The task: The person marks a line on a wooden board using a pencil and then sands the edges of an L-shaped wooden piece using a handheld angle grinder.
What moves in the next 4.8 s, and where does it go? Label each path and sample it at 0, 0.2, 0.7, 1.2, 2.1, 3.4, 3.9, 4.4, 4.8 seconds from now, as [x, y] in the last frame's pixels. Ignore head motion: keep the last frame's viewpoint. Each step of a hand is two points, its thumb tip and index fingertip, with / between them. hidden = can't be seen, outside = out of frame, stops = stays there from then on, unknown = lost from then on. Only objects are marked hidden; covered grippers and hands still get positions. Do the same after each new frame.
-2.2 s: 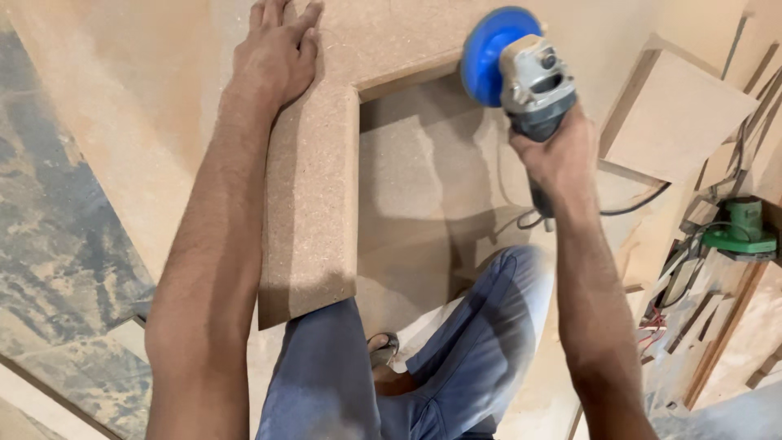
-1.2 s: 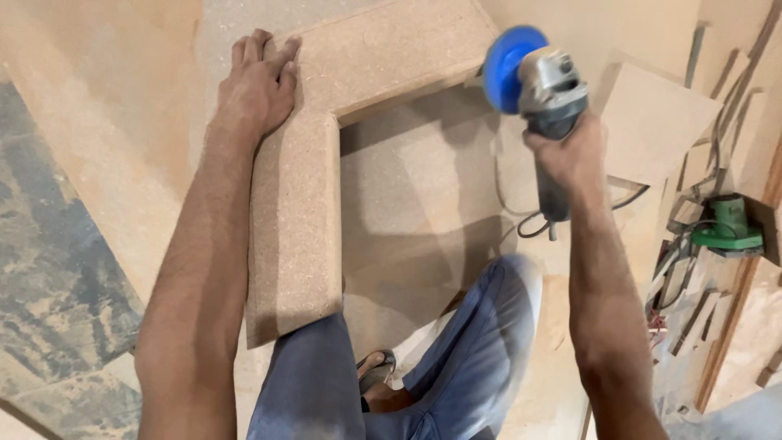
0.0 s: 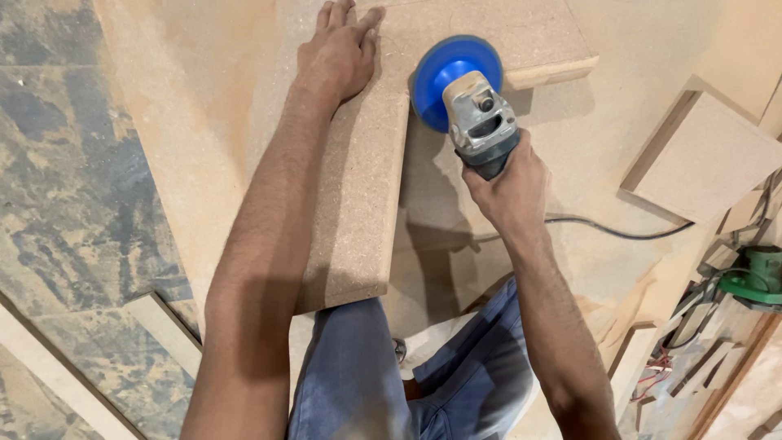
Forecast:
angle grinder with blue disc: [480, 127] [479, 130] [677, 117] [502, 145] [506, 140] [473, 146] [519, 136] [684, 131] [591, 149]
right hand: [466, 166]/[504, 133] [468, 166]/[505, 135] [628, 139]/[663, 123] [488, 171]/[526, 138] [502, 169]/[534, 136] [479, 173]/[504, 127] [520, 159]/[555, 122] [640, 150]/[686, 132] [551, 176]/[593, 153]

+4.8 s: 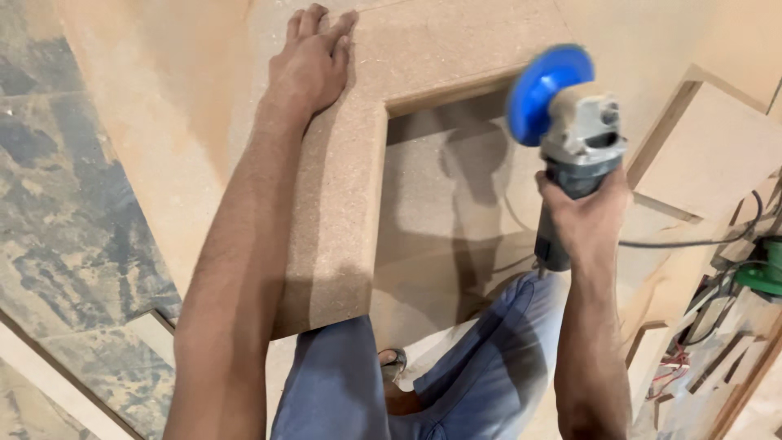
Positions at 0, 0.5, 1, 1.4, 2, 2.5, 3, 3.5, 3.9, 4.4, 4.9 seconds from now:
angle grinder with blue disc: [579, 144] [471, 100] [463, 93] [531, 96] [661, 86] [482, 72] [471, 74] [517, 78] [699, 86] [634, 113] [468, 98]
L-shaped wooden piece: [356, 120] [364, 114] [365, 113] [363, 116] [362, 110] [367, 111] [370, 112] [368, 109] [360, 113] [362, 111] [351, 102]
left hand: [343, 42]/[352, 15] [345, 38]/[348, 10] [347, 37]/[351, 11] [349, 36]/[354, 9] [353, 33]/[358, 6] [356, 29]/outside [351, 30]/outside [352, 32]/outside [348, 33]/[347, 3] [345, 50]/[299, 62] [334, 36]/[314, 56]
right hand: [541, 174]/[581, 148] [462, 149]/[503, 107] [458, 145]/[499, 104] [517, 139]/[557, 100] [623, 129]/[661, 102] [487, 123]/[510, 81] [478, 124]/[498, 87] [516, 127]/[539, 94] [663, 132]/[695, 111] [593, 153]/[626, 128] [453, 139]/[493, 111]

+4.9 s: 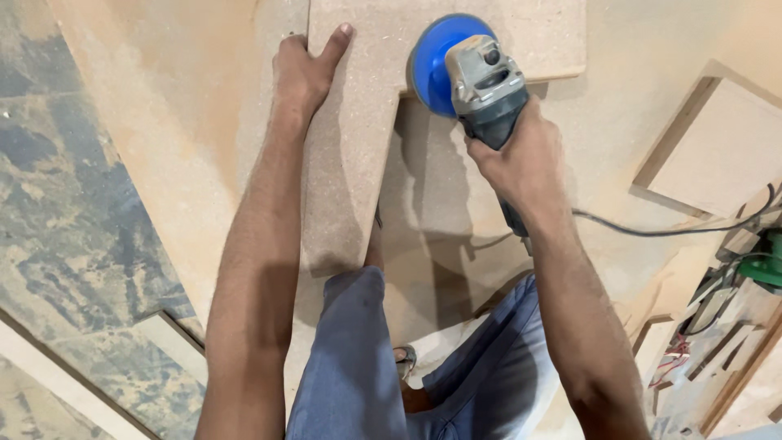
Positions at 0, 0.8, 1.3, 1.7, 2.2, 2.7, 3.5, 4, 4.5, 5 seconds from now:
angle grinder with blue disc: [487, 95] [496, 102] [677, 115] [564, 144] [486, 109] [470, 103] [658, 110] [517, 120] [473, 104] [534, 112]
L-shaped wooden piece: [364, 98] [364, 103] [349, 104] [360, 100] [368, 88] [364, 90] [360, 93] [365, 83] stops
left hand: [347, 31]/[326, 50] [344, 33]/[322, 49] [321, 55]/[309, 65] [308, 131]/[302, 176] [315, 122]/[320, 164] [315, 127]/[323, 171] [312, 130]/[307, 170] [308, 121]/[317, 146] [305, 127]/[312, 149] [303, 125]/[311, 149]
right hand: [472, 138]/[513, 109] [487, 141]/[525, 105] [632, 148]/[660, 132] [527, 173]/[569, 146] [463, 147]/[502, 123] [456, 144]/[492, 114] [614, 138]/[658, 114] [490, 152]/[533, 125] [457, 144]/[496, 110] [514, 147]/[552, 121]

